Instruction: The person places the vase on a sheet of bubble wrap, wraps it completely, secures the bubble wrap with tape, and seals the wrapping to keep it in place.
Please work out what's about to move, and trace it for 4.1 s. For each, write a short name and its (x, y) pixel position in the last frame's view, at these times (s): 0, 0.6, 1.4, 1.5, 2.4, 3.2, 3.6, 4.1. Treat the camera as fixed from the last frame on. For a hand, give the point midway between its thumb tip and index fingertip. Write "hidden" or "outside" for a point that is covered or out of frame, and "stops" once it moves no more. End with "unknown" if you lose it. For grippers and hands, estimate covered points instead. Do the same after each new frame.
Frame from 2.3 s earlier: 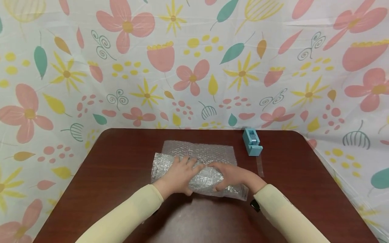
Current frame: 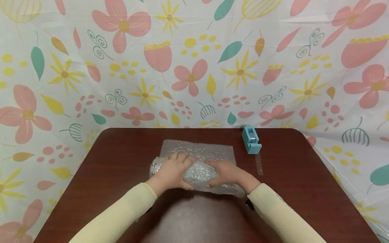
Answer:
right hand: (211, 175) (208, 176) (209, 176) (209, 175) (208, 176) (207, 174) (209, 164) (210, 166)

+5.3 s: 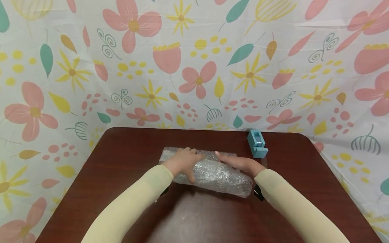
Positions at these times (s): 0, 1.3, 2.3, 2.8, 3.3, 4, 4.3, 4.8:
vase in clear bubble wrap: (205, 173) (205, 169) (205, 169) (205, 169) (204, 168) (204, 167) stops
right hand: (222, 155) (221, 171) (213, 175) (214, 173) (215, 171) (214, 169) stops

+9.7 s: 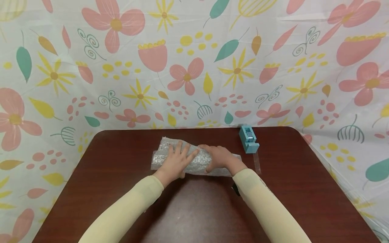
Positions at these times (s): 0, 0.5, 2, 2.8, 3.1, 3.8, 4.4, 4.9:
left hand: (199, 163) (199, 162) (199, 160) (200, 158) (201, 156) (201, 156) (200, 163) (207, 154)

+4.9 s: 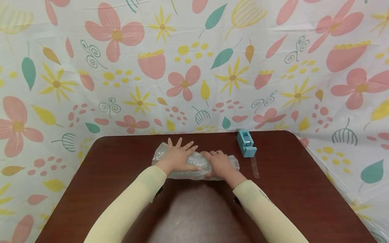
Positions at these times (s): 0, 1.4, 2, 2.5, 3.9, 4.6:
left hand: (205, 158) (199, 168) (198, 166) (199, 165) (198, 170) (198, 170)

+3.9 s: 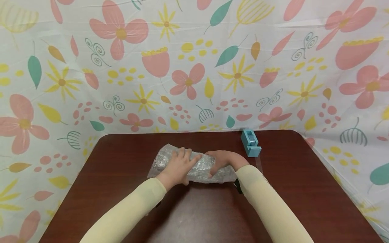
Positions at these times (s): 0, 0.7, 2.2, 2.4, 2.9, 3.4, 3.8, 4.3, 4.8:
vase in clear bubble wrap: (193, 167) (194, 166) (197, 163) (197, 162) (196, 162) (196, 162) (196, 161) (194, 158) (193, 156)
left hand: (201, 169) (202, 169) (202, 162) (203, 162) (203, 160) (205, 160) (209, 154) (204, 163) (199, 164)
right hand: (212, 166) (210, 161) (213, 169) (213, 168) (214, 163) (214, 163) (214, 162) (215, 160) (214, 157)

